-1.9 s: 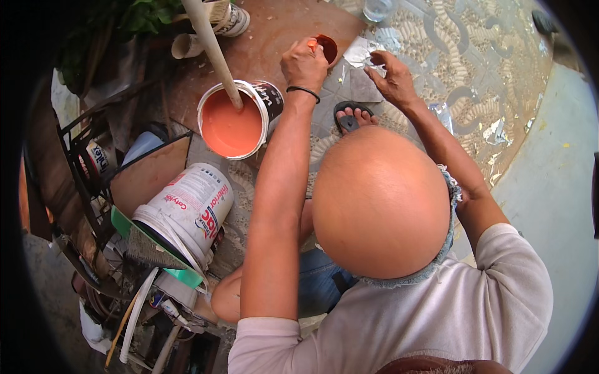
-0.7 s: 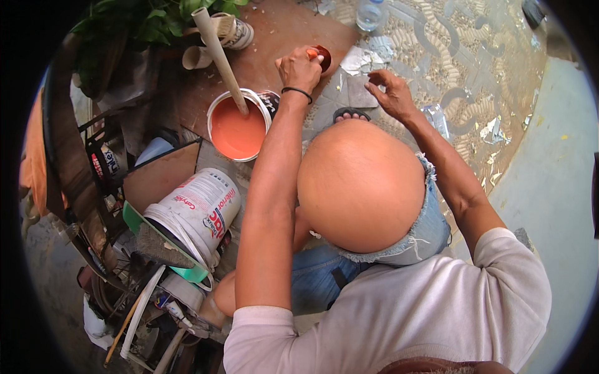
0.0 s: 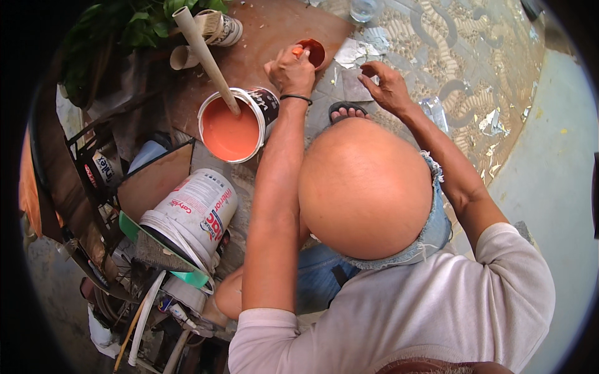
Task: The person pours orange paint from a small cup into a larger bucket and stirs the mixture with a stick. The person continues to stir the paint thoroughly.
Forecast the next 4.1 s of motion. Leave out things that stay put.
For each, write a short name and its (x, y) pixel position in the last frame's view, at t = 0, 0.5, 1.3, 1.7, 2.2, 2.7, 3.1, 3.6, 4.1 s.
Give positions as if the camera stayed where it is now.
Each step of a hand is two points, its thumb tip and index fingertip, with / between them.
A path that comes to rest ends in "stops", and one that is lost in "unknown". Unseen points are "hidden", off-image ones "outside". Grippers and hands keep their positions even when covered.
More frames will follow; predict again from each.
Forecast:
small clear plastic paint cup: (314, 53) (314, 53) (310, 56) (294, 98) (211, 201) (217, 186) (210, 180) (202, 182) (200, 186)
paintbrush with orange-tipped wooden handle: (300, 51) (299, 49) (314, 42) (285, 79) (197, 200) (207, 180) (224, 124) (256, 122) (247, 108)
left hand: (306, 51)/(301, 48) (309, 48)/(299, 46) (335, 57)/(296, 47) (335, 97)/(278, 83) (238, 168)/(195, 177) (241, 161)/(205, 166) (234, 159)/(204, 165) (226, 158)/(199, 165) (225, 160)/(198, 169)
right hand: (361, 78)/(363, 68) (313, 58)/(308, 42) (312, 45)/(314, 39) (279, 83)/(279, 65) (198, 202)/(186, 194) (207, 179)/(198, 174) (216, 115)/(218, 105) (258, 122)/(255, 116) (240, 98)/(246, 90)

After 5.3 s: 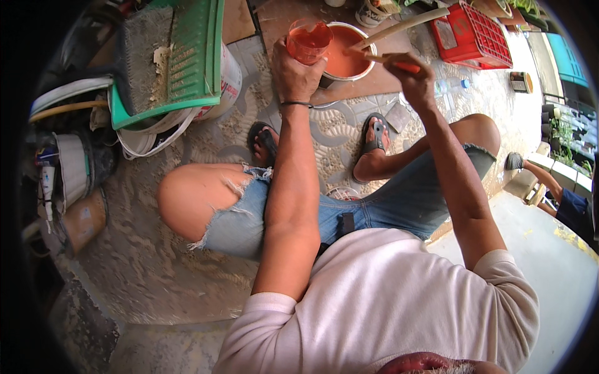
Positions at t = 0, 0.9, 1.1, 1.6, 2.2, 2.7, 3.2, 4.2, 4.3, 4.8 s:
paintbrush with orange-tipped wooden handle: (387, 61) (388, 80) (371, 69) (375, 76) (379, 70) (396, 71) (387, 67) (389, 78) (388, 67) (383, 69)
right hand: (387, 66)/(388, 60) (390, 92)/(391, 88) (382, 84)/(378, 81) (389, 92)/(384, 91) (382, 73)/(384, 69) (401, 74)/(403, 69) (411, 60)/(410, 63) (404, 85)/(400, 80) (405, 83)/(408, 84) (399, 74)/(404, 78)

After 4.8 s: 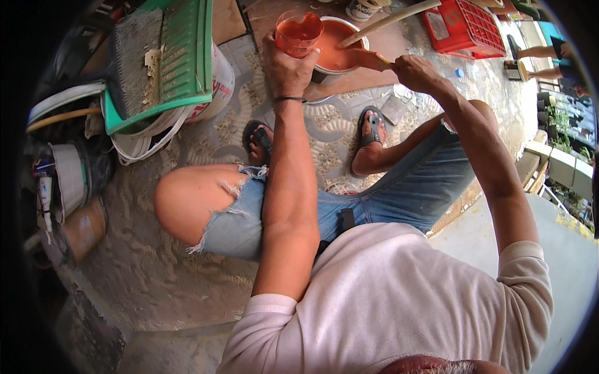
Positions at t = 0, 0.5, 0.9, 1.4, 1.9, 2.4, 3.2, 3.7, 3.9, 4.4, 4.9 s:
small clear plastic paint cup: (298, 34) (299, 31) (301, 31) (300, 32) (300, 33) (302, 35) (304, 45) (301, 44) (301, 46) (307, 43) (323, 39)
paintbrush with orange-tipped wooden handle: (377, 62) (378, 52) (385, 68) (364, 56) (379, 52) (396, 64) (429, 29) (440, 29) (443, 29) (440, 23) (438, 21)
left hand: (318, 49)/(283, 31) (318, 47)/(283, 28) (320, 47)/(283, 28) (320, 48)/(286, 27) (320, 49)/(286, 29) (320, 52)/(285, 29) (310, 66)/(296, 29) (292, 60)/(291, 29) (291, 57)/(292, 32) (296, 51)/(296, 28) (317, 45)/(311, 22)
right hand: (393, 66)/(399, 70) (390, 59)/(399, 62) (399, 74)/(405, 77) (388, 70)/(387, 64) (401, 64)/(400, 61) (413, 74)/(416, 74) (430, 50)/(428, 50) (442, 50)/(437, 50) (444, 51)/(440, 50) (445, 52)/(439, 48) (440, 48)/(438, 44)

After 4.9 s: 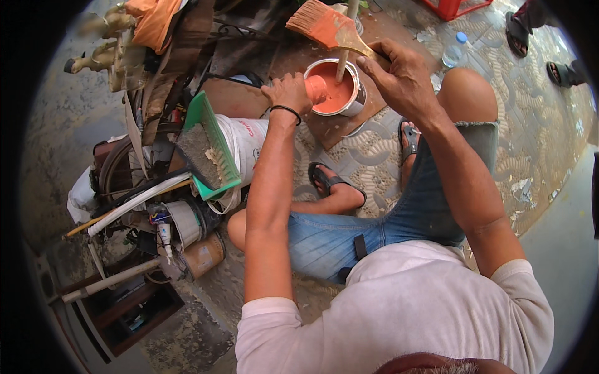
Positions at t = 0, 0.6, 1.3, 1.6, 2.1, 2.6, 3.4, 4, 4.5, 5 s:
small clear plastic paint cup: (314, 90) (317, 88) (319, 88) (320, 89) (318, 90) (315, 109) (318, 128) (322, 135) (313, 130) (320, 126)
paintbrush with orange-tipped wooden handle: (341, 33) (344, 33) (345, 34) (346, 34) (346, 36) (339, 48) (321, 130) (319, 132) (314, 126) (307, 132)
left hand: (312, 99)/(297, 82) (306, 95)/(300, 86) (308, 94)/(304, 84) (309, 101)/(303, 83) (318, 100)/(303, 85) (333, 122)/(301, 103) (336, 127)/(313, 127) (339, 131)/(318, 128) (326, 125)/(308, 125) (332, 126)/(312, 124)
right hand: (360, 59)/(367, 49) (359, 58)/(367, 48) (360, 57)/(369, 46) (360, 58)/(369, 47) (361, 58)/(369, 48) (361, 70)/(370, 61) (344, 141)/(349, 132) (335, 145)/(340, 136) (331, 140)/(336, 129) (321, 136)/(326, 131)

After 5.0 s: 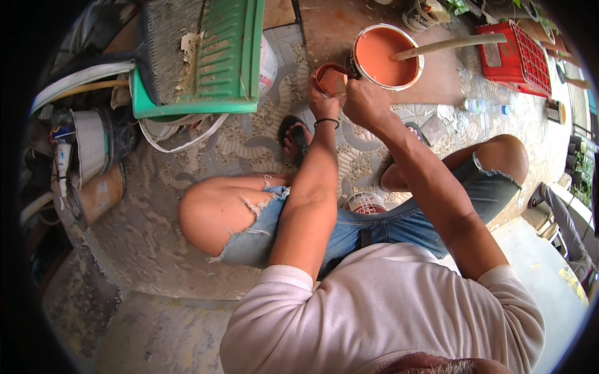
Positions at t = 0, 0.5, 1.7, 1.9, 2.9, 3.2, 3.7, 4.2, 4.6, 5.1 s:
small clear plastic paint cup: (327, 79) (334, 75) (347, 87) stops
paintbrush with orange-tipped wooden handle: (337, 82) (354, 86) stops
long off-white pipe stirring stick: (449, 43) (449, 43) (414, 31) (427, 39) (418, 33) (423, 29) (420, 30) (425, 32) (430, 39) (434, 38)
left hand: (340, 87)/(318, 72) (350, 90)/(323, 70) (377, 55)/(352, 32) (400, 30)/(384, 0) (387, 41)/(366, 10) (390, 46)/(369, 14) (370, 45)/(353, 17) (377, 48)/(364, 17) (381, 49)/(368, 21) (374, 58)/(363, 26)
right hand: (348, 96)/(352, 92) (450, 54)/(464, 65) (397, 49)/(403, 48) (388, 50)/(390, 48) (396, 45)/(396, 42) (403, 37)/(408, 32) (404, 45)/(405, 40) (407, 45)/(408, 40) (405, 47)/(409, 43) (407, 45)/(411, 44)

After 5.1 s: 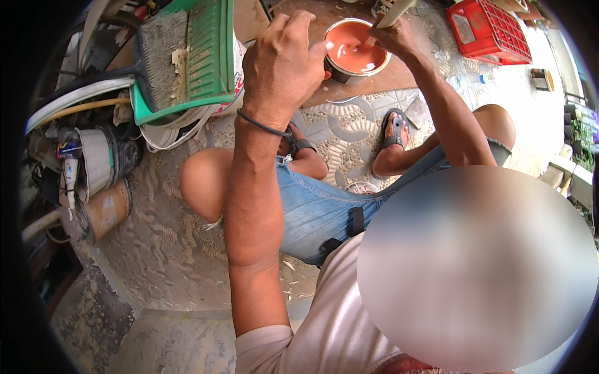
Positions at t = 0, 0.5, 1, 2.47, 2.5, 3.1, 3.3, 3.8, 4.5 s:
long off-white pipe stirring stick: (388, 19) (389, 24) (367, 22) (391, 30) (393, 30) (390, 27) (394, 24) (398, 34) (410, 43)
left hand: (324, 42)/(308, 19) (331, 31)/(308, 21) (104, 303)/(100, 229) (375, 151)/(377, 142) (375, 153)/(378, 142) (381, 142)/(380, 134) (375, 143)/(375, 135) stops
right hand: (369, 32)/(372, 31) (373, 31)/(377, 31) (352, 42)/(356, 38) (361, 40)/(363, 40) (361, 38)/(363, 38) (372, 33)/(377, 30) (369, 38)/(371, 37) (369, 38)/(372, 37) (384, 41)/(389, 43)

